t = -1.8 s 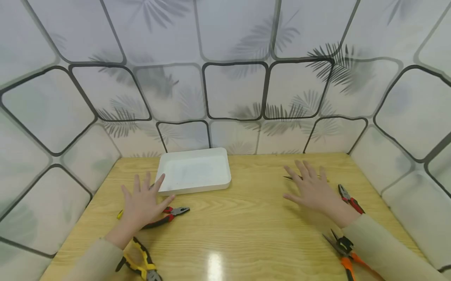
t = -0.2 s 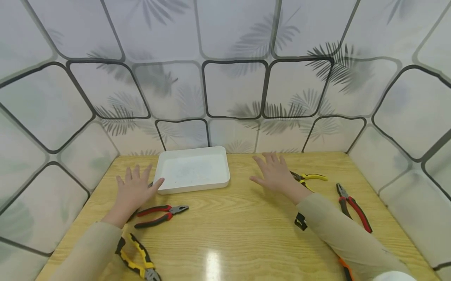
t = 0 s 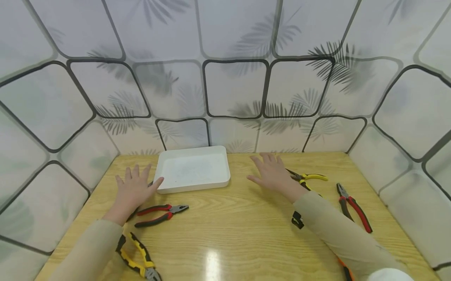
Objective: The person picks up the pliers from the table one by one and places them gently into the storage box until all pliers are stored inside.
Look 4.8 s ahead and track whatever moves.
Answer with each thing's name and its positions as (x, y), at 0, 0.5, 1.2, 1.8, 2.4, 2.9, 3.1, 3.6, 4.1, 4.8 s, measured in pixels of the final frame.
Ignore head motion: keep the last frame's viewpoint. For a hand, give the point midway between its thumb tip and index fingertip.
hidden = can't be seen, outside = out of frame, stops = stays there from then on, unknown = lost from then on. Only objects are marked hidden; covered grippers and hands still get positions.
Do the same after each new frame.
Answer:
white rectangular storage tray: (192, 169) (192, 169) (192, 169) (192, 169) (194, 170) (194, 171) (194, 170) (195, 171) (199, 172) (205, 173)
left hand: (157, 170) (156, 171) (156, 173) (156, 176) (157, 179) (157, 180) (157, 180) (157, 180) (162, 180) (169, 180)
right hand: (249, 166) (243, 166) (236, 163) (230, 166) (230, 168) (230, 169) (230, 169) (231, 169) (235, 169) (242, 172)

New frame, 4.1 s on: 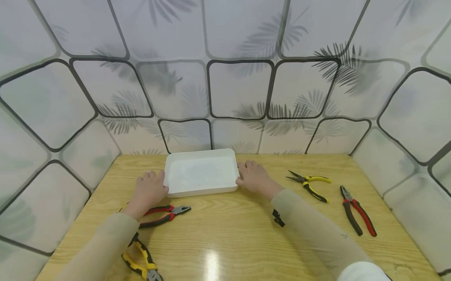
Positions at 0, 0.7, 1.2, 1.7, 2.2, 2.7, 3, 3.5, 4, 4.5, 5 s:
white rectangular storage tray: (202, 173) (208, 174) (214, 175) (219, 177) (225, 180) (229, 182) (231, 183) (235, 185) (237, 186) stops
left hand: (164, 181) (171, 181) (177, 181) (182, 183) (186, 184) (190, 186) (192, 188) (195, 191) (196, 196) stops
right hand: (238, 170) (245, 173) (252, 174) (257, 178) (263, 182) (268, 185) (270, 186) (275, 188) (277, 190) (280, 191) (278, 187)

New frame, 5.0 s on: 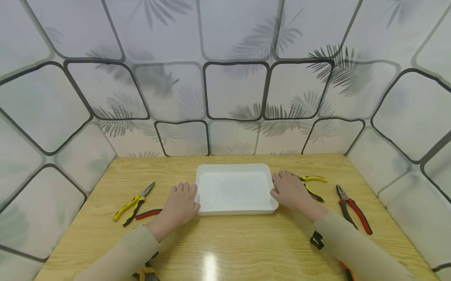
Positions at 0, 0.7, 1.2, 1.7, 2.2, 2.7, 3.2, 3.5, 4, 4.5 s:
left hand: (195, 198) (194, 201) (194, 196) (189, 193) (181, 189) (174, 189) (168, 188) (164, 188) (156, 188) (149, 189)

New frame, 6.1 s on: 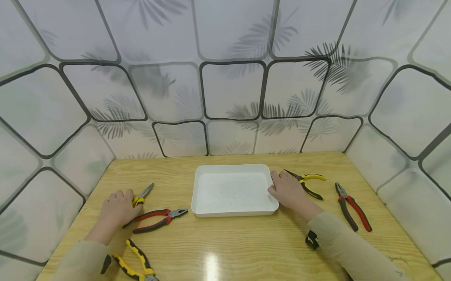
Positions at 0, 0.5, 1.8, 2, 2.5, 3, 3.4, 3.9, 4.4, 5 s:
yellow-black long-nose pliers with silver jaws: (137, 202) (137, 202) (140, 202) (141, 201) (141, 201) (139, 203) (139, 199) (150, 184) (162, 176) (172, 175)
left hand: (136, 200) (137, 200) (138, 206) (138, 205) (139, 205) (138, 204) (139, 197) (146, 185) (158, 176) (169, 175)

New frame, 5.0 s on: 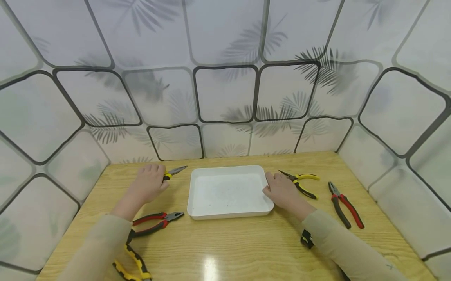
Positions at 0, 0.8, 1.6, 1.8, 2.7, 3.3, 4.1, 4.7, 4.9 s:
yellow-black long-nose pliers with silver jaws: (165, 177) (182, 179) (193, 181) (195, 182) (204, 186) (209, 190) (216, 194) (218, 199) (219, 201)
left hand: (165, 178) (180, 178) (191, 182) (193, 183) (202, 188) (207, 191) (214, 194) (216, 198) (216, 200)

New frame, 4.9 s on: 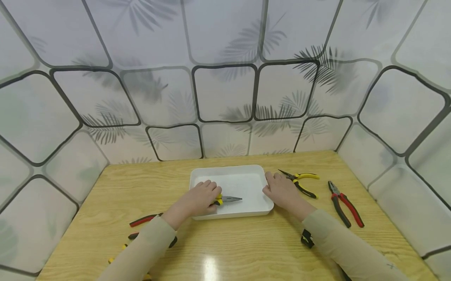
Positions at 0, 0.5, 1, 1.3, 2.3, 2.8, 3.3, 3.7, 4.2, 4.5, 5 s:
left hand: (216, 200) (218, 203) (219, 205) (220, 203) (218, 199) (216, 197) (213, 198) (208, 198) (198, 198) (195, 199) (188, 199)

